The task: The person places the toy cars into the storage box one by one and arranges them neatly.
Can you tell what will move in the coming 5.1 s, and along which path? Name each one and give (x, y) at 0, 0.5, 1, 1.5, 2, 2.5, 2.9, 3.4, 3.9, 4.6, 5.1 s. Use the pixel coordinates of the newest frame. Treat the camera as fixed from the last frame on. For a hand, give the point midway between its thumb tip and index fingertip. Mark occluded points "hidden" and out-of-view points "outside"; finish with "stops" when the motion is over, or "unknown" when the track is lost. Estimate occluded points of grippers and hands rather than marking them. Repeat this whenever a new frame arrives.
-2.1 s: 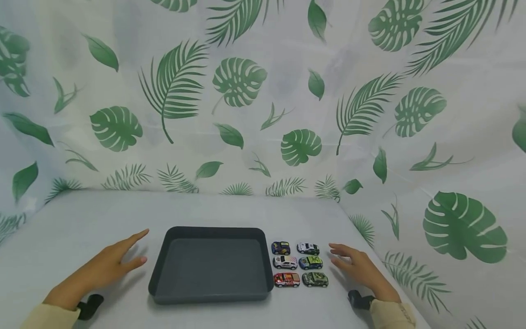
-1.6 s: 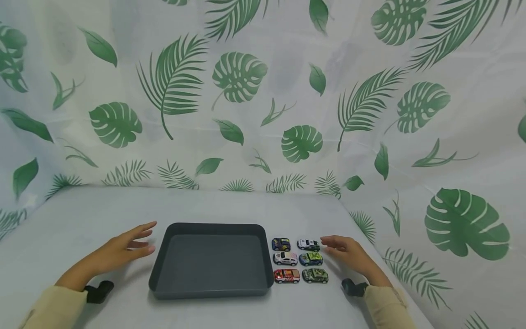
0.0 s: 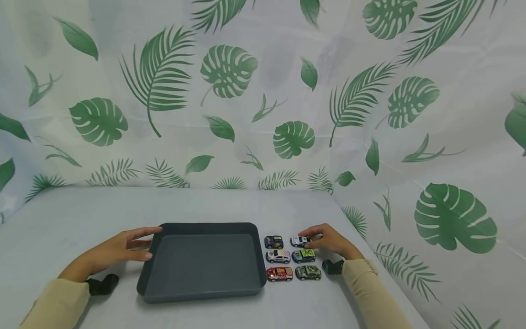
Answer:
white and black toy police car: (301, 241) (302, 237) (299, 233) (291, 232) (284, 231) (273, 230) (266, 229) (255, 230) (243, 230) (227, 232) (215, 233)
right hand: (310, 241) (311, 237) (307, 232) (301, 230) (294, 229) (284, 228) (276, 228) (264, 228) (252, 228) (237, 231) (225, 232)

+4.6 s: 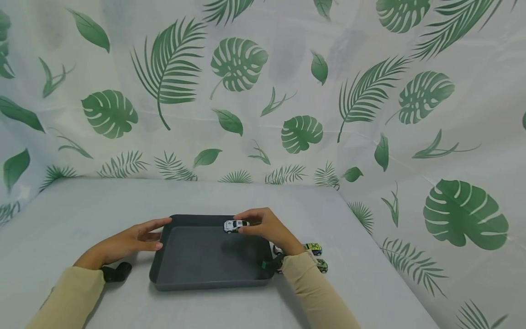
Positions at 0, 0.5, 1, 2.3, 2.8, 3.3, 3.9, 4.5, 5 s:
white and black toy police car: (236, 226) (224, 226) (215, 227) (194, 231) (186, 233) (182, 236) stops
right hand: (245, 224) (234, 225) (225, 226) (205, 230) (198, 232) (194, 234) (198, 233) (199, 230) (204, 231)

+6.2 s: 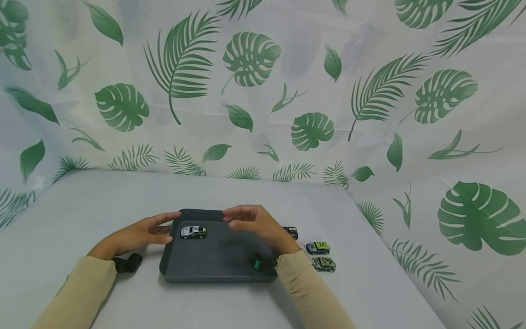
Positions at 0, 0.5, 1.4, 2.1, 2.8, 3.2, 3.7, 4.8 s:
right hand: (236, 219) (243, 219) (261, 223) (272, 227) (291, 226) (300, 222) (312, 224) (328, 234)

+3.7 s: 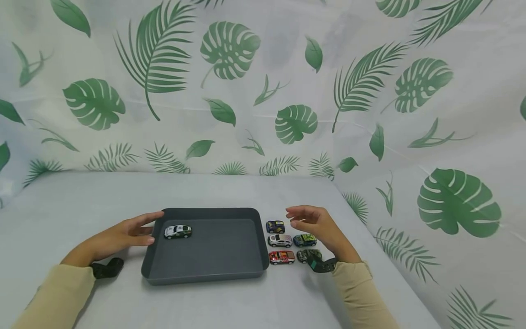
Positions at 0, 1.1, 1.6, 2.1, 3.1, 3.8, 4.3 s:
lime green and blue toy car: (305, 239) (305, 239) (305, 239) (305, 240) (305, 237) (303, 232) (295, 230)
right hand: (297, 218) (313, 227) (315, 232) (314, 237) (315, 236) (312, 231) (305, 229)

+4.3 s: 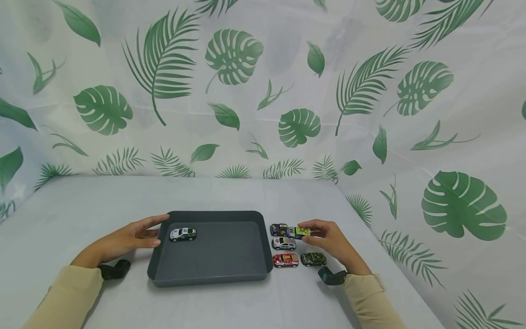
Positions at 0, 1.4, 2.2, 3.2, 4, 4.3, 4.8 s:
lime green and blue toy car: (298, 232) (273, 232) (253, 235) (228, 238) (212, 240) (205, 243) (198, 246)
right hand: (308, 231) (283, 231) (265, 234) (239, 237) (223, 239) (216, 241) (209, 245)

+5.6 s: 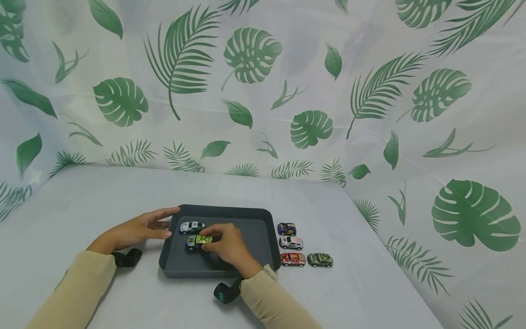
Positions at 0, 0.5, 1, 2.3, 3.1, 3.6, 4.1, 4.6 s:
right hand: (210, 241) (205, 240) (202, 239) (209, 236) (227, 238) (237, 239) (248, 238) (260, 238)

